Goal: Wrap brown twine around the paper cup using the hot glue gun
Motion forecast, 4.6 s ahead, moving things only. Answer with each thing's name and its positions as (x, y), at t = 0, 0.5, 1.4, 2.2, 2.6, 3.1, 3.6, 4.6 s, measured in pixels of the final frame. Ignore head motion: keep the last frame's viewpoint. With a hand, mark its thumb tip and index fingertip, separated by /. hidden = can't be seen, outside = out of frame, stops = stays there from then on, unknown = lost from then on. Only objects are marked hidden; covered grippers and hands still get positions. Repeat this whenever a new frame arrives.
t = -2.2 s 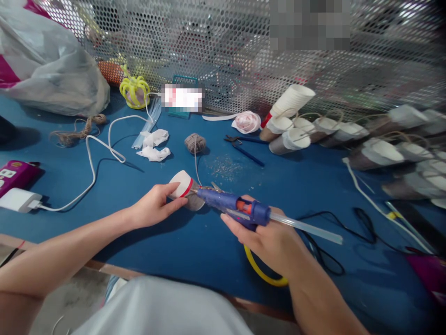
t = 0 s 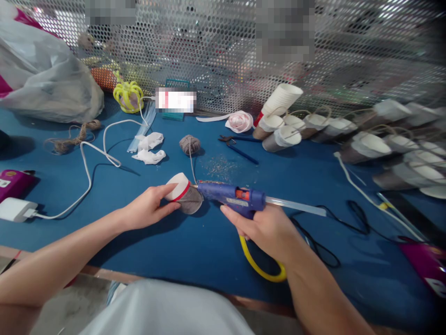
twine-wrapped paper cup with red stripe: (185, 193) (185, 193) (183, 191) (185, 193) (185, 195) (185, 193) (186, 192) (192, 214)
blue hot glue gun: (233, 197) (233, 194) (225, 210) (231, 189) (248, 169) (244, 172) (248, 174) (248, 174)
strand of brown twine: (192, 168) (192, 168) (192, 168) (192, 168) (192, 168) (192, 168) (199, 169) (220, 163)
left hand: (180, 203)/(184, 195) (181, 204)/(184, 197) (181, 203)/(183, 197) (179, 206)/(184, 199) (180, 206)/(181, 201) (178, 204)/(180, 196) (178, 204)/(183, 190) (184, 224)/(192, 215)
right hand: (225, 209)/(238, 235) (222, 205)/(239, 229) (221, 216)/(212, 218) (221, 200)/(231, 213) (242, 174)/(243, 178) (245, 173)/(251, 181) (204, 184)/(200, 188) (227, 175)/(226, 181)

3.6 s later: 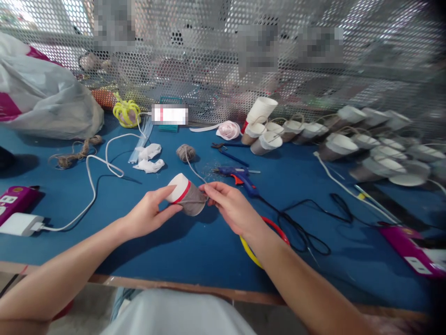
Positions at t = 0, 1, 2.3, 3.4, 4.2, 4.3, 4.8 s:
twine-wrapped paper cup with red stripe: (187, 195) (194, 215) (195, 220) (196, 220) (188, 198) stops
strand of brown twine: (197, 174) (215, 167) (209, 174) (201, 178) (186, 175) stops
left hand: (180, 206)/(184, 193) (188, 224)/(194, 216) (182, 231)/(194, 220) (183, 231)/(193, 221) (183, 213)/(184, 203) (184, 209)/(184, 203) (184, 209)/(182, 210)
right hand: (203, 186)/(199, 191) (222, 176)/(221, 182) (210, 183)/(211, 191) (198, 190)/(200, 198) (194, 204)/(193, 191) (191, 208)/(193, 191) (193, 200)/(192, 192)

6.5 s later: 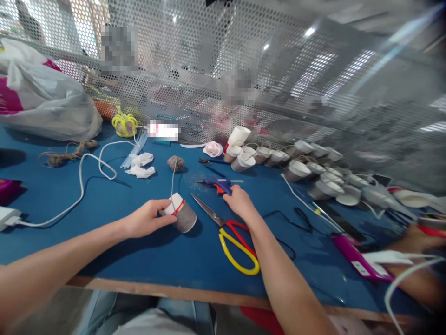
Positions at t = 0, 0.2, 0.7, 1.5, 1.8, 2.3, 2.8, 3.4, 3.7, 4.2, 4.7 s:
twine-wrapped paper cup with red stripe: (180, 213) (179, 210) (175, 202) (173, 202) (173, 201) (173, 202) (173, 200) (172, 202) stops
blue hot glue gun: (220, 185) (229, 171) (210, 201) (208, 213) (211, 213) (209, 213) (208, 201) (206, 203) (207, 208) (200, 216) hidden
left hand: (177, 218)/(177, 219) (176, 214)/(176, 215) (173, 206)/(170, 207) (172, 206)/(173, 204) (173, 207)/(173, 205) (173, 208)/(174, 204) (170, 207)/(172, 201) (169, 210)/(169, 202) stops
right hand: (225, 195)/(225, 191) (225, 187)/(227, 184) (202, 213)/(202, 219) (204, 217)/(201, 221) (204, 218)/(200, 221) (203, 219)/(202, 221) (200, 212)/(208, 224) (196, 214)/(198, 215) (197, 217)/(200, 224) (192, 224)/(204, 241) unknown

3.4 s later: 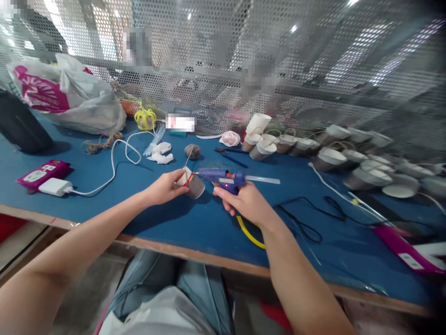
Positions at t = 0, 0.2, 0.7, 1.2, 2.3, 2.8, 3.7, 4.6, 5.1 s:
twine-wrapped paper cup with red stripe: (192, 182) (191, 183) (189, 184) (189, 184) (192, 184) (191, 184) (191, 185) (190, 185) (194, 193)
blue hot glue gun: (224, 179) (226, 184) (219, 192) hidden (224, 184) (224, 183) (227, 183) (232, 172) (235, 185)
left hand: (189, 189)/(189, 183) (188, 188)/(190, 181) (188, 189)/(189, 181) (188, 189)/(190, 181) (188, 191)/(190, 181) (188, 191)/(190, 181) (188, 191)/(190, 181) (187, 191)/(188, 183) (189, 200)/(195, 185)
right hand: (215, 189)/(217, 194) (216, 192)/(218, 201) (211, 200)/(223, 215) unknown

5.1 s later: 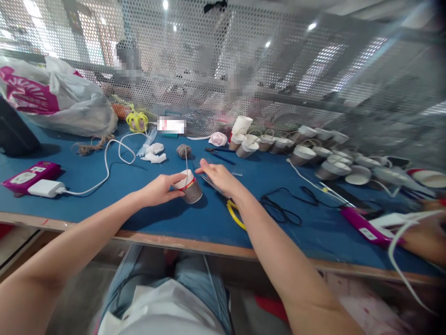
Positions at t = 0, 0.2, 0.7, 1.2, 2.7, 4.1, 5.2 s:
twine-wrapped paper cup with red stripe: (189, 187) (190, 190) (186, 186) (186, 187) (182, 187) (186, 186) (180, 185)
blue hot glue gun: (224, 171) (224, 171) (224, 171) (224, 171) (224, 171) (215, 173) (212, 173)
strand of brown twine: (187, 163) (187, 160) (197, 166) (195, 166) (193, 166) (187, 166) (187, 166)
left hand: (184, 194)/(189, 180) (185, 196)/(190, 186) (183, 189)/(185, 182) (183, 191)/(182, 186) (185, 196)/(182, 191) (185, 189)/(187, 189) (180, 181)/(180, 184)
right hand: (200, 162)/(196, 175) (182, 166)/(178, 174) (199, 164)/(196, 171) (194, 168)/(193, 177) (188, 171)/(188, 177) (219, 167)/(221, 171) (205, 184)/(206, 185)

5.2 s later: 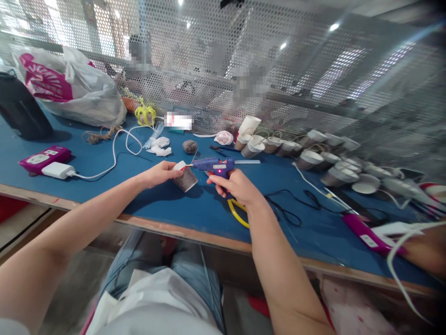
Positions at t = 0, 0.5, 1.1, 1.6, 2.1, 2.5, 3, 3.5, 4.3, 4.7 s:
right hand: (209, 177)/(210, 178) (212, 169)/(212, 174) (205, 176)/(210, 186) (205, 178)/(212, 187) (205, 178)/(212, 187) (208, 176)/(215, 187) (209, 176)/(215, 187) (210, 175)/(215, 186) (204, 180)/(210, 189) (203, 180)/(211, 190)

